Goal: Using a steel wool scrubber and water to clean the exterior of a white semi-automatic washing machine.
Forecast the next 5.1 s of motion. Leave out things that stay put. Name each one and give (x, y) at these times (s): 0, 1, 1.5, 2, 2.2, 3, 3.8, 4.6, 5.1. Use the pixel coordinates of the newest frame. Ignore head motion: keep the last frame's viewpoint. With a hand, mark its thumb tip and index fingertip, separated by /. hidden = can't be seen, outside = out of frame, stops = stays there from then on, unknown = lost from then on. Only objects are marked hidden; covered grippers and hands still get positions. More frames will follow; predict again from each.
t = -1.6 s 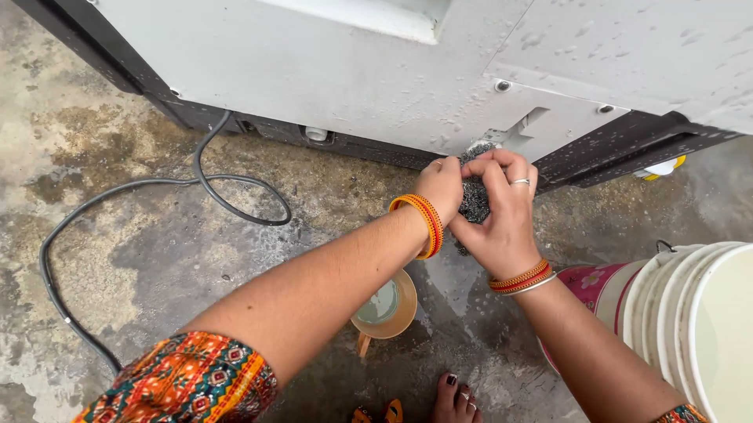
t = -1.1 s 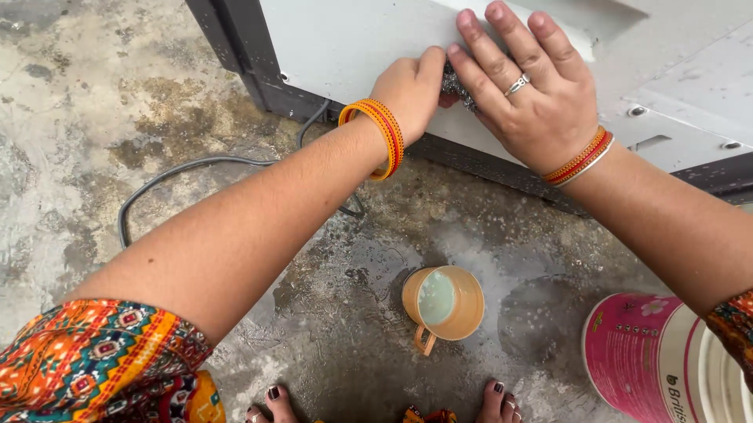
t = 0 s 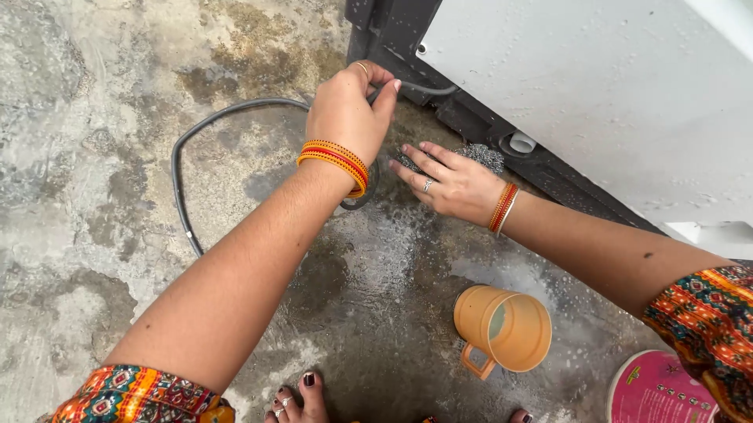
steel wool scrubber: (476, 160) (421, 96) (323, 25) (433, 108) outside (439, 142) (512, 185) (510, 179) (509, 192)
grey power cord: (241, 106) (228, 110) (211, 114) (218, 114) (213, 114) (230, 117) (233, 114) (242, 107) (242, 107)
left hand: (395, 87)/(388, 85) (377, 99)/(379, 103) (388, 132)/(382, 119) (370, 144)/(368, 126) (366, 144)/(366, 126) (373, 141)/(371, 129) (370, 143)/(363, 146) (432, 200)/(435, 173) (481, 179)/(524, 131)
right hand: (431, 183)/(415, 168) (419, 142)/(414, 127) (363, 64)/(344, 44) (441, 149)/(426, 119) (323, 55)/(312, 22) (433, 171)/(424, 155) (530, 210)/(510, 192) (521, 220)/(517, 186) (499, 213)/(521, 161)

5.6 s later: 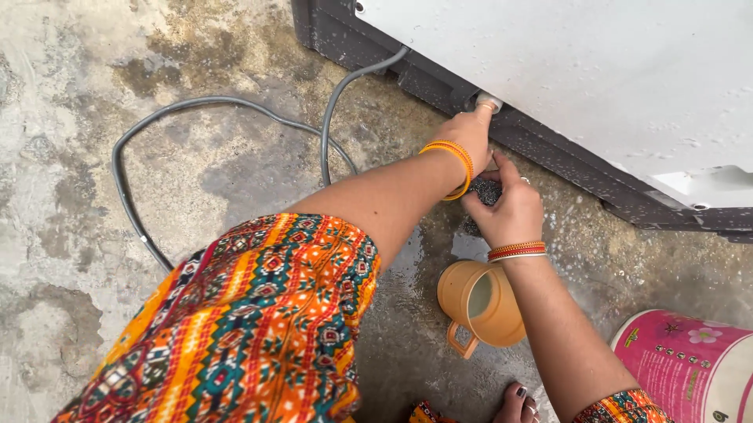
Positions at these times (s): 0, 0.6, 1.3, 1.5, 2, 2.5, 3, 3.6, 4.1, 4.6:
steel wool scrubber: (486, 189) (464, 122) (476, 99) (517, 153) (493, 210) (504, 183) (484, 167) (509, 79) (531, 110) (705, 66)
left hand: (486, 142)/(489, 107) (421, 174)/(414, 157) (426, 90)/(440, 117) (430, 109)/(433, 134) (460, 158)/(462, 116) (477, 187)/(490, 109) (421, 150)/(477, 102) (471, 102)/(480, 73) (504, 84)/(521, 57) outside
right hand: (469, 195)/(490, 154) (453, 157)/(448, 124) (460, 134)/(452, 114) (491, 185)/(482, 165) (484, 227)/(488, 192) (490, 201)/(502, 163) (470, 185)/(513, 111) (512, 122)/(502, 95) (574, 127)/(555, 106) outside

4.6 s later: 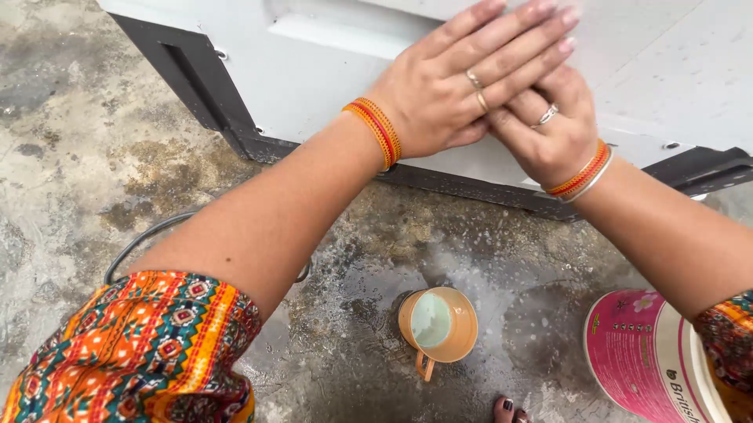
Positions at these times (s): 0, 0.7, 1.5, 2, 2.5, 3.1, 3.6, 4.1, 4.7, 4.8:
steel wool scrubber: (456, 112) outside (561, 84) (576, 31) (548, 60) hidden hidden hidden outside outside
left hand: (476, 106)/(547, 46) (563, 73)/outside (489, 144)/(539, 87) (533, 87)/outside (478, 82)/(526, 43) (336, 27)/outside outside outside outside outside
right hand: (498, 104)/(491, 89) (621, 40)/(630, 3) (550, 115)/(544, 91) (538, 72)/(533, 42) (540, 105)/(518, 88) (342, 35)/outside outside outside unknown

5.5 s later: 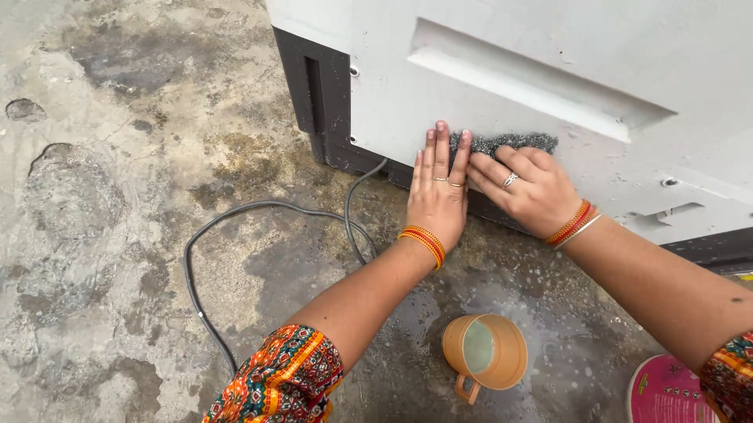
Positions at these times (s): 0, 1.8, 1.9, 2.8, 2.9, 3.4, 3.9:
steel wool scrubber: (500, 146) outside (718, 224) (705, 120) (632, 172) (609, 175) (644, 180)
left hand: (464, 182)/(470, 132) (728, 173)/outside (683, 188)/outside unknown
right hand: (496, 184)/(474, 165) outside (718, 229)/(737, 208) (690, 161)/(715, 125) (642, 186)/(654, 153) (620, 204)/(625, 179) (643, 207)/(647, 175)

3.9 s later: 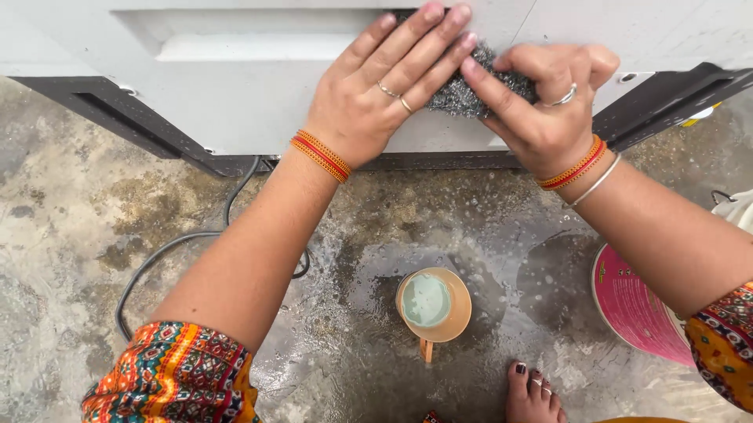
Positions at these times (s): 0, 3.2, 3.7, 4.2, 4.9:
steel wool scrubber: (473, 85) outside outside outside outside
left hand: (417, 84)/(458, 48) outside unknown
right hand: (490, 114)/(469, 78) outside outside outside (644, 1)/outside

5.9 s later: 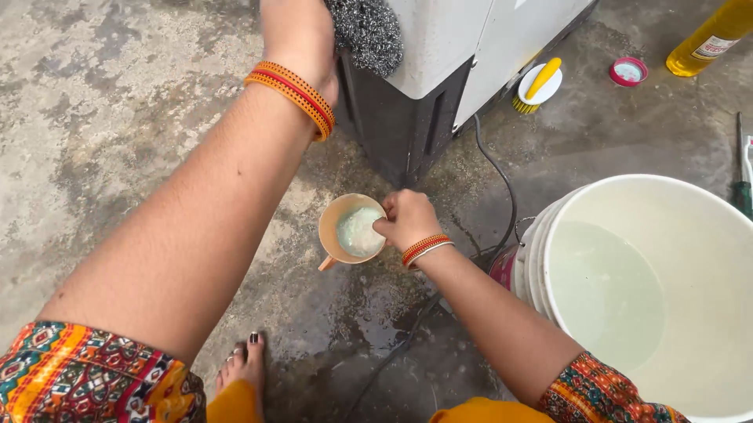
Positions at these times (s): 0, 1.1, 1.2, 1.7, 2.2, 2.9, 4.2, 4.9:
steel wool scrubber: (365, 33) hidden hidden hidden hidden (377, 158) outside outside
orange plastic mug: (354, 229) (304, 36) (304, 36) (304, 36) (355, 133) (362, 139) (315, 130) (315, 130)
left hand: outside outside outside (372, 153)/(380, 103) (363, 183)/(374, 158) (353, 171)/(343, 166) outside outside
right hand: (377, 226)/(379, 219) outside outside (366, 157)/(364, 146) (378, 191)/(375, 181) (380, 158)/(383, 152) outside outside

